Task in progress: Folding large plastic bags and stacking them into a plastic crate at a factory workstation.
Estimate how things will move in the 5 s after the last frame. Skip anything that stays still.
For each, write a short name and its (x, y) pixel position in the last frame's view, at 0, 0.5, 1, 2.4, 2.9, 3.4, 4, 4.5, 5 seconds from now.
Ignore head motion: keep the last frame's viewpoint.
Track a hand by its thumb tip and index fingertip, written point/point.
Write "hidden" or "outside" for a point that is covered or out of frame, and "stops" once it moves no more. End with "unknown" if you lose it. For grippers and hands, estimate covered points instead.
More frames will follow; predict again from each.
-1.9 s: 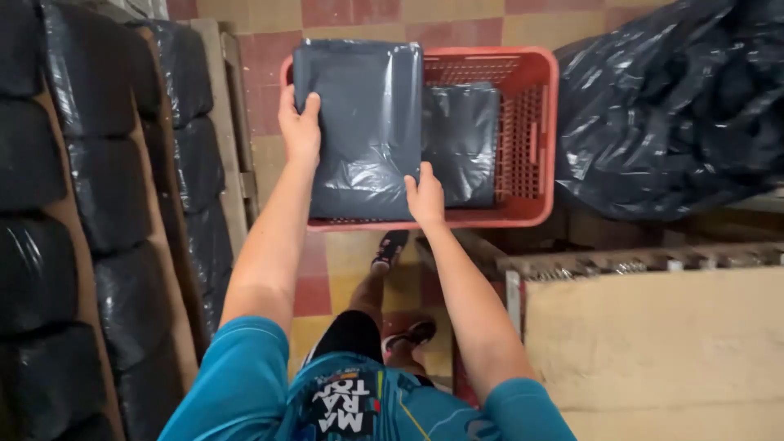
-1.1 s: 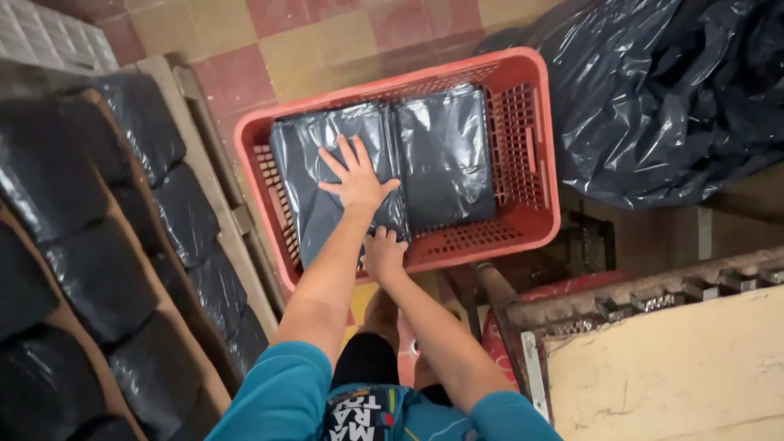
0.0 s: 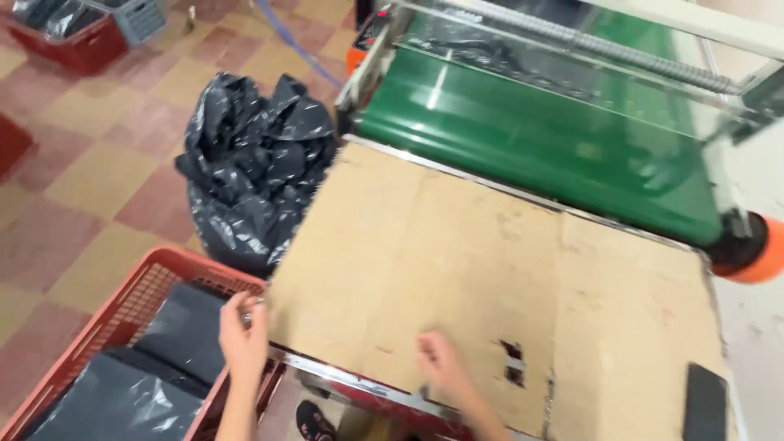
black plastic bag bundle: (508, 43) (508, 43) (508, 43) (508, 43) (508, 43) (508, 43) (508, 43) (474, 149) (438, 259)
left hand: (259, 309)/(248, 293) (443, 374)/(438, 354) (430, 345)/(423, 324) (415, 301)/(413, 284) (413, 301)/(411, 284) (432, 267)/(428, 265) (453, 157)/(457, 164) (487, 164)/(487, 171) (412, 381)/(399, 385)
right hand: (419, 355)/(417, 342) (570, 349)/(588, 332) (567, 348)/(581, 334) (510, 324)/(527, 307) (508, 325)/(526, 308) (507, 327)/(527, 308) (508, 329)/(527, 309) (525, 323)/(526, 315) (609, 389)/(576, 383)

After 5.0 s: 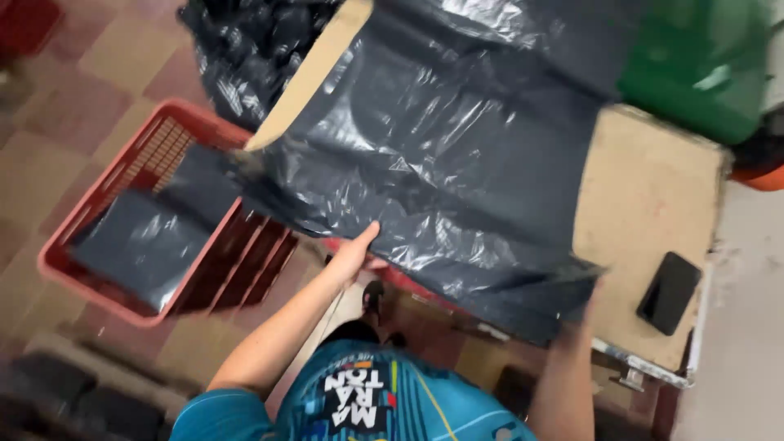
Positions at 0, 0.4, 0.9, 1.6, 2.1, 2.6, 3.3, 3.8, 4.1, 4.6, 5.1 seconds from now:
black plastic bag bundle: (441, 141) (437, 182) (423, 184) (427, 182) (427, 162) (428, 171) (458, 144) (477, 97) (480, 118) (465, 141) (462, 129)
left hand: (382, 218)/(375, 230) (291, 231)/(284, 237) (279, 207)/(270, 209) (264, 203)/(265, 210) (259, 198)/(253, 197) (285, 222)/(284, 221) outside/(339, 11) (314, 154)/(290, 159) (311, 146)/(298, 155) (303, 166)/(295, 163) (321, 168)/(310, 167)
right hand: (581, 267)/(551, 260) (544, 307)/(551, 307) (517, 322)/(535, 331) (523, 344)/(528, 352) (517, 317)/(543, 332) (528, 339)/(542, 341) (712, 171)/(698, 164) (554, 255)/(566, 269) (563, 271)/(566, 282) (548, 283)/(562, 292) (573, 281)/(577, 286)

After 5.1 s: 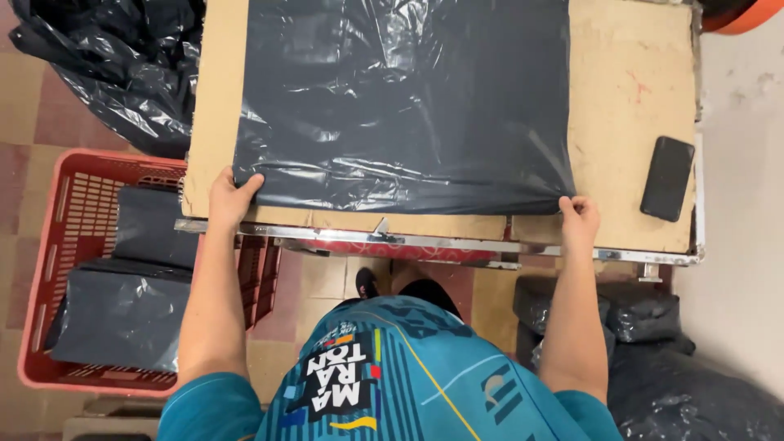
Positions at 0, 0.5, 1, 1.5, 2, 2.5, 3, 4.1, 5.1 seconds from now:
black plastic bag bundle: (404, 80) (403, 81) (402, 80) (400, 73) (397, 75) (398, 110) (407, 100) (399, 111) (403, 133)
left hand: (265, 175)/(252, 177) (229, 198)/(210, 194) (380, 139)/(366, 100) (378, 23)/outside (405, 31)/(395, 6) (275, 63)/(265, 47) (276, 20)/outside (257, 134)/(256, 133) (331, 125)/(304, 92)
right hand: (564, 198)/(569, 201) (557, 223)/(575, 218) (432, 123)/(437, 94) outside outside (550, 41)/(540, 53) (542, 78)/(536, 67) (550, 159)/(546, 154) (464, 130)/(492, 99)

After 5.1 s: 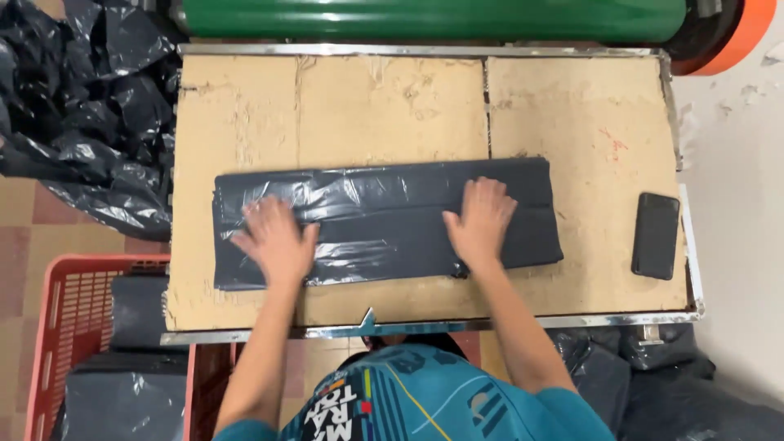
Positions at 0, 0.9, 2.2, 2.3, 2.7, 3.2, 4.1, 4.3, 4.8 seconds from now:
black plastic bag bundle: (386, 223) (390, 276) (468, 251) (462, 266) (244, 356) outside outside (76, 436) (56, 434)
left hand: (313, 226)/(282, 198) (351, 347)/(339, 336) (452, 182)/(445, 170) (460, 191)/(456, 184) (221, 360)/(201, 354) outside (98, 394)/(54, 434) (102, 395)/(52, 432) (92, 390)/(58, 405)
right hand: (447, 210)/(471, 179) (357, 335)/(353, 308) (493, 297)/(493, 289) (497, 292)/(503, 278) (370, 289)/(374, 262) (121, 408)/(120, 399) (183, 431)/(132, 416) (179, 431)/(142, 413) outside

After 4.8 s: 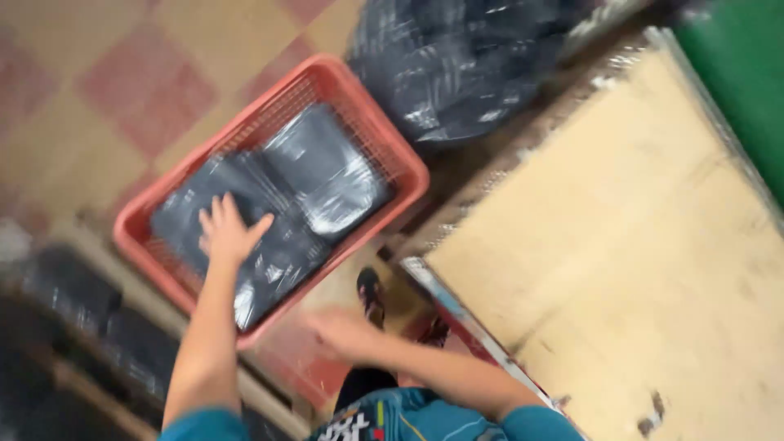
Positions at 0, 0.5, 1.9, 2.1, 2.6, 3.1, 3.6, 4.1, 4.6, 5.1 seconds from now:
left hand: (274, 218)/(226, 194) (584, 356)/(581, 311) (635, 344)/(613, 336) (635, 344)/(613, 338) (634, 344)/(611, 341) (635, 341)/(609, 340) (762, 239)/(742, 239) outside/(778, 196) outside (500, 343)/(460, 301)
right hand: (313, 345)/(303, 321) (612, 422)/(618, 399) (704, 419)/(721, 417) (703, 417)/(721, 414) (699, 415)/(716, 412) (697, 415)/(714, 411) (699, 416)/(716, 414) (705, 423)/(726, 425) (723, 429)/(707, 409) outside

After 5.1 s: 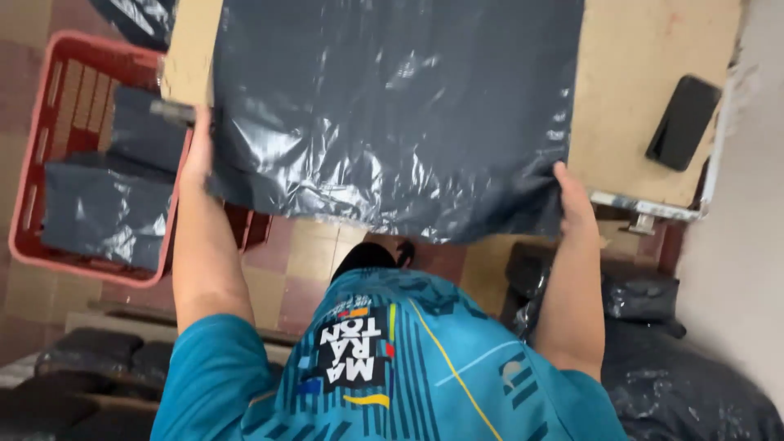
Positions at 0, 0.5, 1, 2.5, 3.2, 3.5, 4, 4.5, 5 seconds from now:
black plastic bag bundle: (392, 98) (365, 181) (186, 397) outside outside outside outside outside outside
left hand: (213, 89)/(211, 100) (247, 123)/(243, 131) (36, 218)/(53, 188) (231, 106)/(220, 110) (397, 16)/outside outside outside outside outside
right hand: (557, 160)/(546, 164) (519, 185)/(526, 186) (738, 392)/(742, 362) (548, 166)/(565, 163) (392, 44)/(390, 8) outside outside outside (575, 30)/(569, 11)

